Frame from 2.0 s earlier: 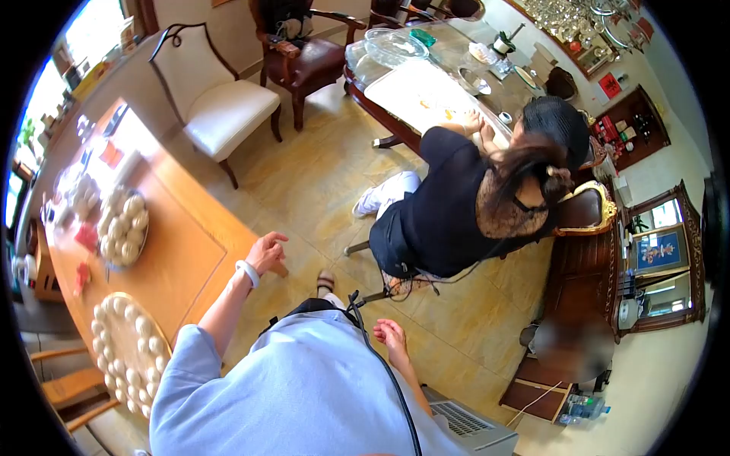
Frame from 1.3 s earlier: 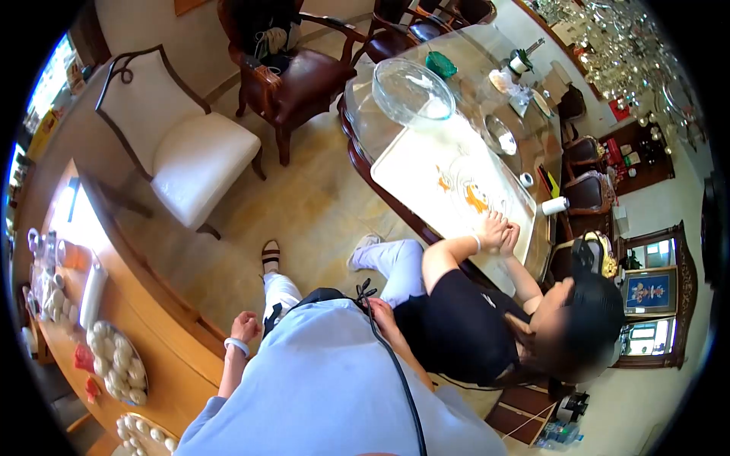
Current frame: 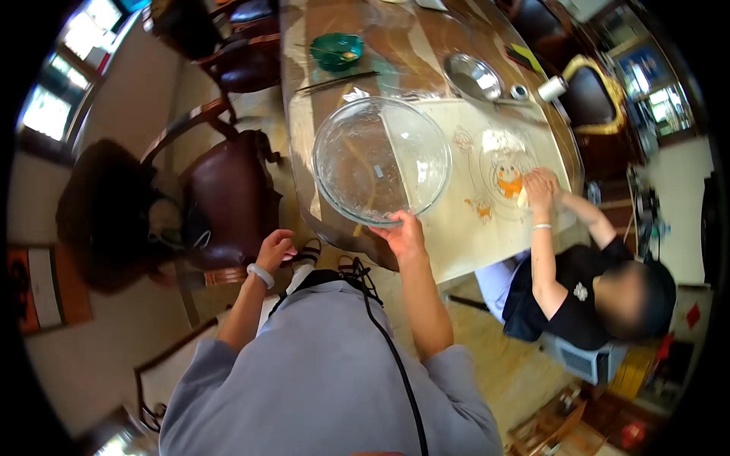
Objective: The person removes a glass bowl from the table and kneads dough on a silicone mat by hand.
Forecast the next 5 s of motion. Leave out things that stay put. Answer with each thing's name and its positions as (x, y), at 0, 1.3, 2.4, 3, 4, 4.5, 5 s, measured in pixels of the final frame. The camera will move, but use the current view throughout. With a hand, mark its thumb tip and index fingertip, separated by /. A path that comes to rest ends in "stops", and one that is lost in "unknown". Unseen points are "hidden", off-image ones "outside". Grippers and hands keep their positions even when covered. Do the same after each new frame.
large clear glass bowl: (381, 161) (380, 170) (398, 106) (396, 61) stops
left hand: (289, 239)/(293, 234) (297, 133)/(299, 130) (314, 89)/(314, 78) (318, 51)/(316, 58) (319, 121)/(323, 120) stops
right hand: (393, 215)/(391, 210) (382, 216)/(398, 220) (371, 140)/(371, 137) (381, 85)/(379, 88) (341, 204)/(353, 196) (338, 211)/(346, 204) (341, 214)/(345, 208)

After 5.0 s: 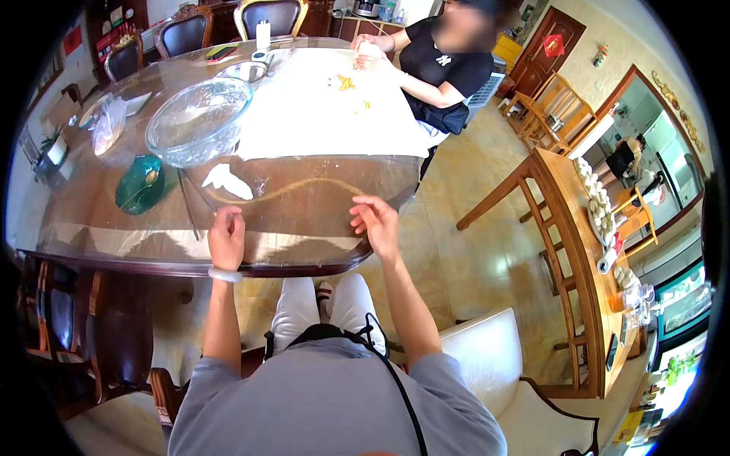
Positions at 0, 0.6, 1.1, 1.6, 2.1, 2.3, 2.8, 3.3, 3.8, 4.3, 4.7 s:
left hand: (238, 215)/(236, 211) (238, 215)/(238, 210) (284, 174)/(283, 165) (284, 124)/(290, 123) (281, 128)/(289, 128) (281, 130)/(290, 130) (285, 130)/(293, 130) (285, 131)/(293, 132) stops
right hand: (361, 205)/(355, 200) (367, 204)/(359, 198) (366, 204)/(358, 199) (356, 142)/(351, 135) (342, 109)/(340, 103) (335, 112)/(332, 107) (312, 120)/(304, 117) (316, 119)/(308, 115) (317, 120)/(310, 116) (319, 119)/(311, 115) (332, 115)/(326, 112)

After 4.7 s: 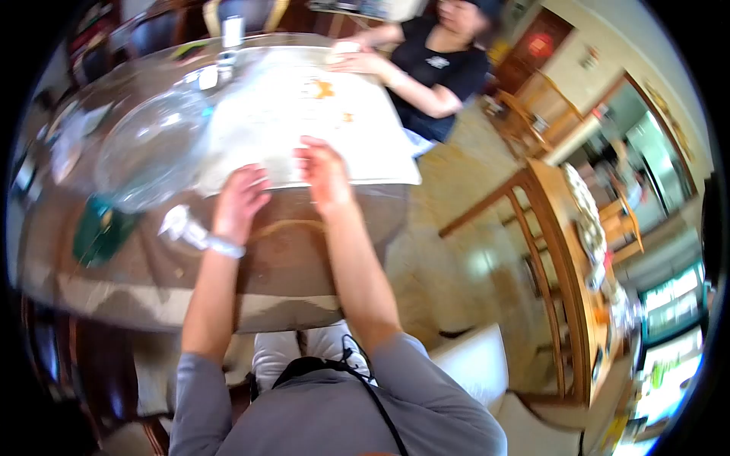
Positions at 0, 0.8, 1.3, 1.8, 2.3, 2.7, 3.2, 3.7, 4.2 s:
right hand: (307, 146)/(300, 139) (295, 153)/(286, 146) stops

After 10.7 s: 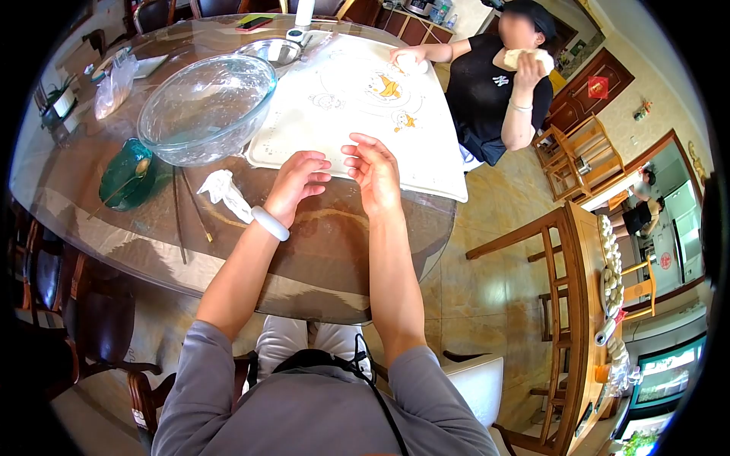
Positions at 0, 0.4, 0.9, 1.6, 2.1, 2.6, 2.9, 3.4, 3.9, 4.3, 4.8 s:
piece of white dough: (527, 60) (527, 60) (302, 104) (391, 162) (364, 136) (365, 156) (358, 139) (365, 160) (377, 157) (378, 150) (386, 164)
left hand: (318, 160)/(323, 158) (318, 159)/(321, 156) (312, 156)/(314, 152) (370, 132)/(366, 129) (355, 112)/(348, 123) (358, 130)/(349, 131) (352, 112)/(348, 114) (357, 146)/(348, 152) (368, 138)/(359, 136) (371, 126)/(360, 127) (378, 144)/(371, 139)
right hand: (362, 144)/(353, 137) (407, 141)/(416, 130) (290, 118)/(303, 86) (372, 136)/(367, 138) (359, 106)/(363, 117) (365, 120)/(367, 127) (359, 100)/(360, 109) (367, 139)/(369, 145) (377, 135)/(378, 135) (376, 125)/(378, 129) (382, 135)/(381, 139)

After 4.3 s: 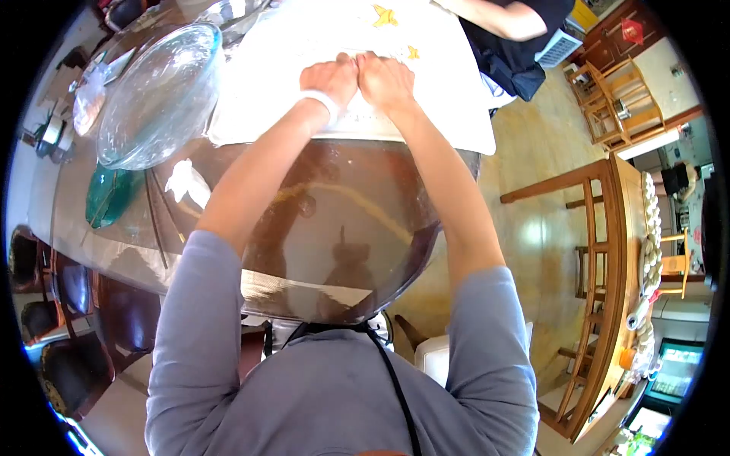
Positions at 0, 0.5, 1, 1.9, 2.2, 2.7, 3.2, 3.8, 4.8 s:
piece of white dough: (357, 97) (356, 114) (352, 92) (354, 97) (349, 108) (337, 94) (334, 96) (305, 107) (314, 84)
left hand: (351, 66)/(339, 69) (356, 89)/(349, 84) (346, 62)/(338, 70) (349, 73)/(334, 83) (348, 68)/(336, 80) (336, 107)/(326, 89) (329, 97)/(319, 94) (312, 113)/(309, 108) (274, 156)/(275, 142)
right hand: (358, 63)/(365, 67) (362, 76)/(364, 81) (356, 56)/(361, 54) (366, 71)/(367, 74) (352, 71)/(363, 74) (339, 57)/(353, 61) (324, 51)/(342, 64) (291, 74)/(314, 80) (277, 60)/(302, 63)

